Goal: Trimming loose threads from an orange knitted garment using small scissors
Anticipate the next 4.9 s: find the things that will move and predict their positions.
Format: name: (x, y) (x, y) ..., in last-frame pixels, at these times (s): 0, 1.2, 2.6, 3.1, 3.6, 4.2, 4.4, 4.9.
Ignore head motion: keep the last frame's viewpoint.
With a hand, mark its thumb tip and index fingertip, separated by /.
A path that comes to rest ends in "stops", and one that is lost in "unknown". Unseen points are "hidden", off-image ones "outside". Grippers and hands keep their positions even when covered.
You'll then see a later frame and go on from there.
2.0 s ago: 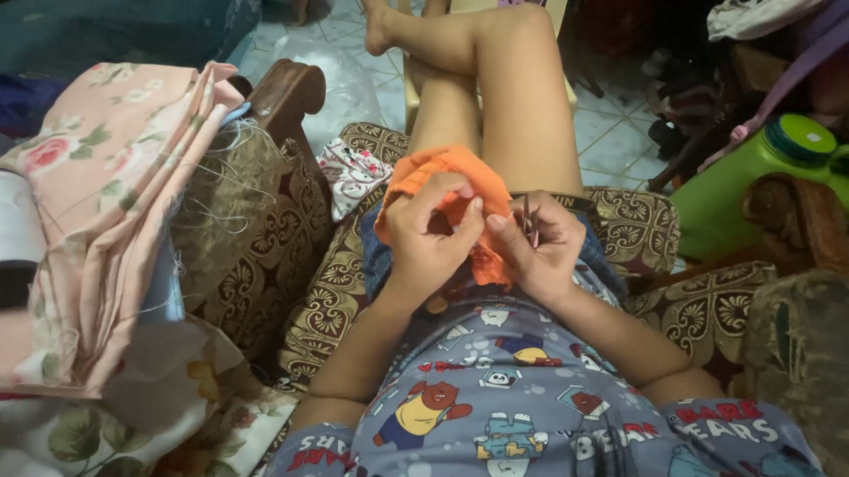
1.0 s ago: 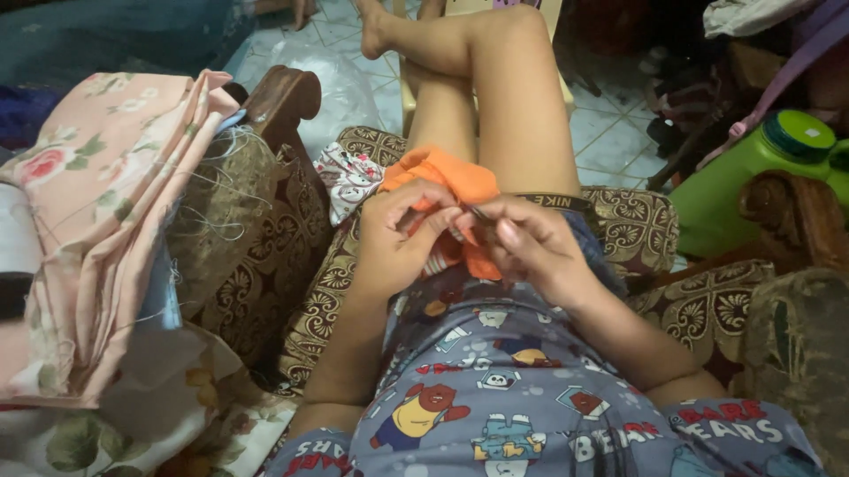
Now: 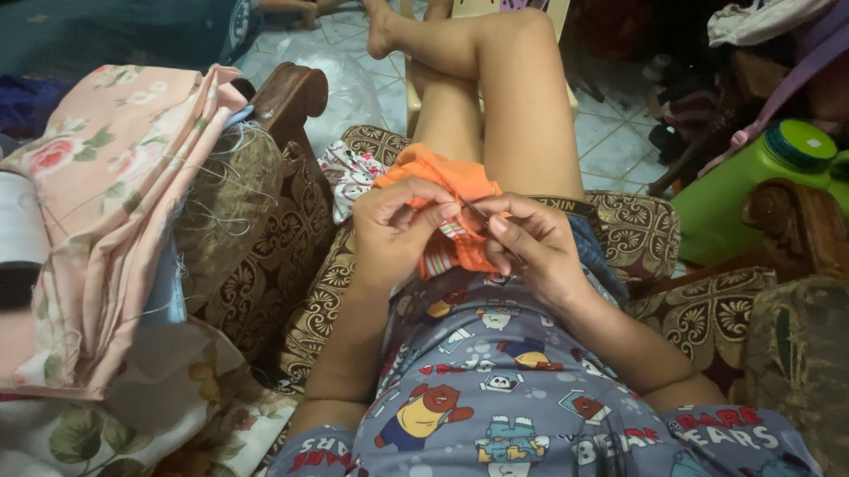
orange knitted garment: (444, 201) (443, 201) (447, 199) (448, 198) (450, 199) (462, 208) (458, 189) (444, 176)
small pink-handled thread scissors: (483, 221) (478, 221) (478, 219) (476, 215) (507, 220) (533, 210) (549, 214) (532, 202)
left hand: (463, 205)/(457, 200) (448, 195)/(446, 192) (453, 206)/(446, 201) (453, 201)/(448, 198) (449, 205)/(445, 203) (464, 224)/(464, 166) (416, 193)/(388, 112) (438, 201)/(434, 131)
right hand: (494, 217)/(473, 205) (486, 216)/(465, 206) (489, 221)/(468, 212) (482, 216)/(469, 212) (507, 219)/(492, 198) (489, 202)/(501, 208) (508, 197)/(520, 209) (494, 191)/(507, 193)

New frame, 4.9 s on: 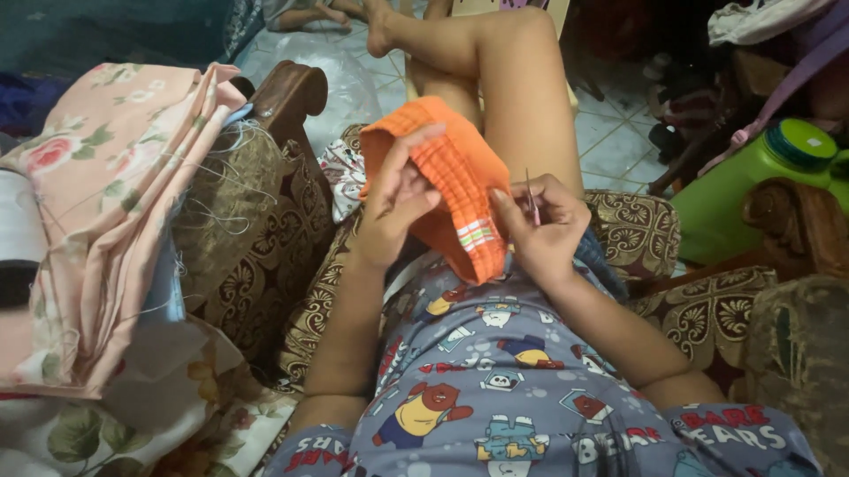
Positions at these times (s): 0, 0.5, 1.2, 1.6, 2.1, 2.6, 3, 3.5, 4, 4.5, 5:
orange knitted garment: (444, 175) (443, 179) (431, 185) (431, 186) (423, 188) (425, 184) (431, 187) (426, 184) (427, 183) (422, 183) (419, 183)
small pink-handled thread scissors: (532, 201) (522, 205) (499, 229) (505, 222) (494, 229) (495, 212) (507, 205) (516, 226) (493, 224) (486, 214) (467, 216)
left hand: (438, 200)/(434, 130) (465, 198)/(451, 192) (461, 227)/(448, 217) (465, 226)/(457, 220) (459, 220)/(452, 217) (462, 221)/(455, 222) (464, 218)/(463, 215) (464, 210)/(461, 205) (457, 203)/(452, 203) (455, 202)/(448, 202) (445, 196)/(441, 198)
right hand: (494, 190)/(508, 192) (481, 207)/(504, 215) (468, 225)/(476, 233) (483, 213)/(490, 228) (467, 217)/(477, 227) (469, 210)/(479, 216) (475, 197)/(492, 209) (464, 231)/(484, 200) (483, 226)/(471, 211) (494, 210)/(468, 205) (475, 208)/(452, 194)

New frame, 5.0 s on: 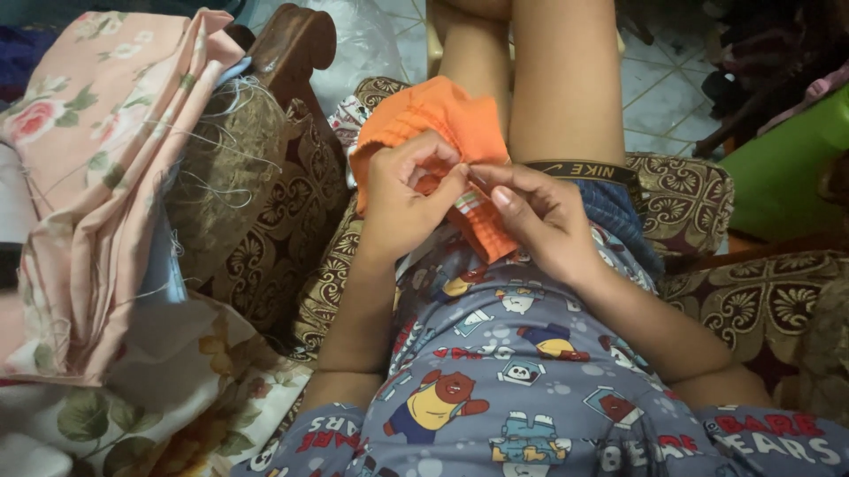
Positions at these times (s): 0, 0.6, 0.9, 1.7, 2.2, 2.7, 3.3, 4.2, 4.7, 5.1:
small pink-handled thread scissors: (492, 191) (513, 172) (507, 177) (495, 180) (497, 180) (497, 174) (496, 179) (497, 172) (544, 187) (552, 175)
left hand: (468, 166)/(462, 169) (466, 159)/(463, 157) (469, 158)/(463, 158) (467, 157)/(463, 157) (475, 168)/(471, 166) (483, 172)/(478, 178) (464, 155)/(460, 156) (474, 166)/(469, 162) (472, 163)/(467, 163) (474, 164)/(456, 164)
right hand: (502, 182)/(475, 165) (537, 162)/(500, 174) (521, 162)/(496, 188) (509, 170)/(494, 204) (510, 170)/(493, 206) (503, 172)/(495, 197) (511, 173)/(497, 206) (508, 172)/(496, 198) (512, 184)/(522, 177) (497, 185)/(531, 174)

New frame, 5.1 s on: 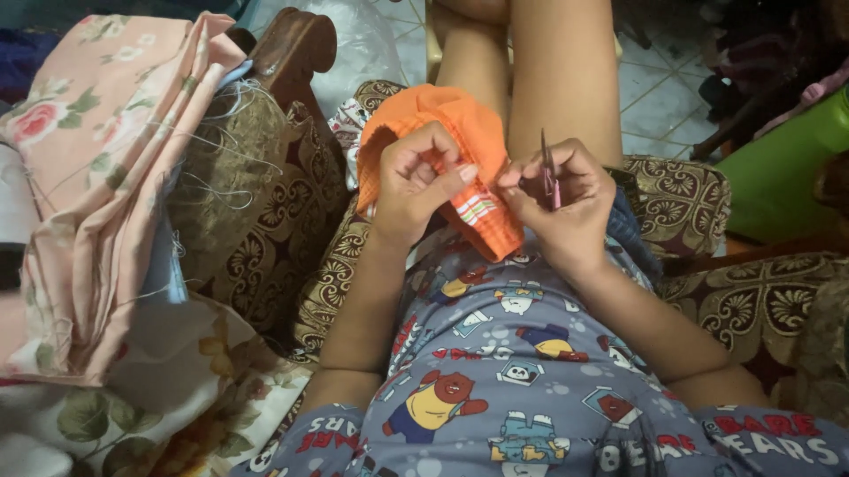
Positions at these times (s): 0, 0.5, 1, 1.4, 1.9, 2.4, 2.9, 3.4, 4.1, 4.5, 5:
orange knitted garment: (440, 156) (444, 150) (443, 154) (444, 156) (449, 158) (460, 153) (455, 161) (446, 163) (441, 156) (441, 161) (441, 164)
small pink-handled thread scissors: (549, 176) (566, 172) (609, 174) (591, 165) (546, 165) (571, 184) (559, 177) (552, 202) (566, 188) (528, 185) (528, 194)
left hand: (473, 165)/(455, 165) (491, 190)/(445, 124) (475, 161)/(452, 100) (473, 170)/(455, 107) (484, 184)/(487, 127) (472, 183)/(468, 142) (492, 196)/(490, 187) (492, 190)/(480, 189) (478, 169)/(476, 175) (480, 175)/(469, 177) (499, 200)/(470, 201)
right hand: (495, 186)/(529, 176) (499, 180)/(549, 175) (514, 167)/(575, 193) (494, 177)/(560, 189) (480, 190)/(492, 168) (514, 172)/(523, 168) (502, 168)/(526, 167) (496, 186)/(502, 187) (602, 175)/(542, 202) (526, 182)/(506, 178) (495, 189)/(506, 194)

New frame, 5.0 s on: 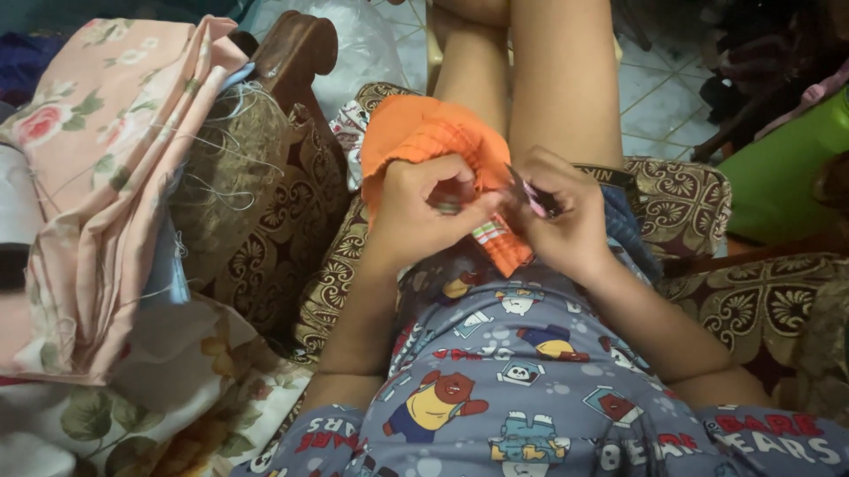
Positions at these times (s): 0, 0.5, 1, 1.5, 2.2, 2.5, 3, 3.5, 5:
small pink-handled thread scissors: (531, 195) (570, 181) (508, 192) (501, 189) (498, 186) (499, 185) (504, 184) (501, 177) (494, 179)
left hand: (502, 200)/(473, 201) (481, 190)/(474, 191) (481, 186)/(474, 189) (471, 175)/(462, 176) (479, 169)/(476, 173) (472, 167)/(469, 177) (480, 175)/(479, 180) (482, 175)/(479, 181) (473, 182)/(466, 182)
right hand: (498, 189)/(509, 195) (519, 171)/(532, 158) (521, 179)/(508, 216) (511, 179)/(498, 212) (511, 173)/(504, 216) (515, 171)/(506, 211) (519, 172)/(506, 213) (515, 170)/(501, 209) (501, 173)/(501, 211)

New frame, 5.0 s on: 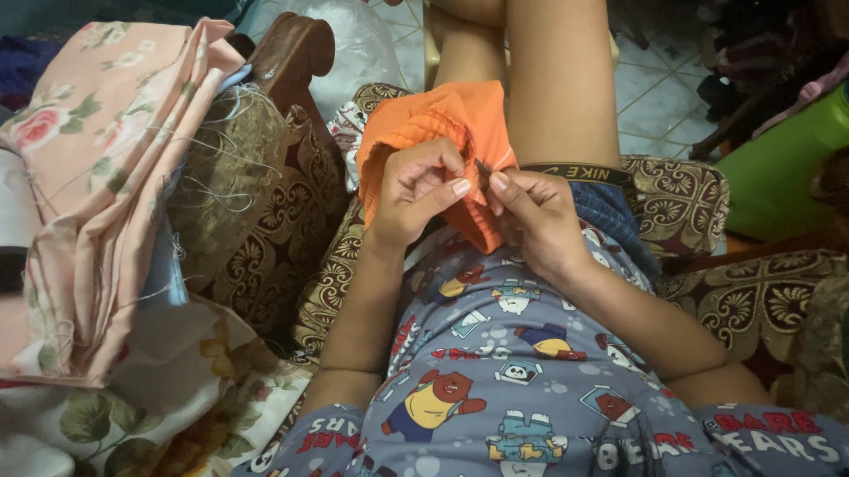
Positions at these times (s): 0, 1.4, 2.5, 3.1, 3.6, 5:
small pink-handled thread scissors: (490, 179) (517, 197) (528, 198) (510, 177) (494, 183) (497, 184)
left hand: (468, 182)/(461, 183) (486, 191)/(476, 192) (486, 180)/(478, 180) (473, 171)/(472, 178) (476, 169)/(475, 179) (473, 164)/(469, 176)
right hand: (496, 173)/(496, 211) (497, 184)/(501, 189) (484, 208)/(490, 183) (525, 175)/(492, 179) (511, 174)/(499, 206) (511, 171)/(502, 211)

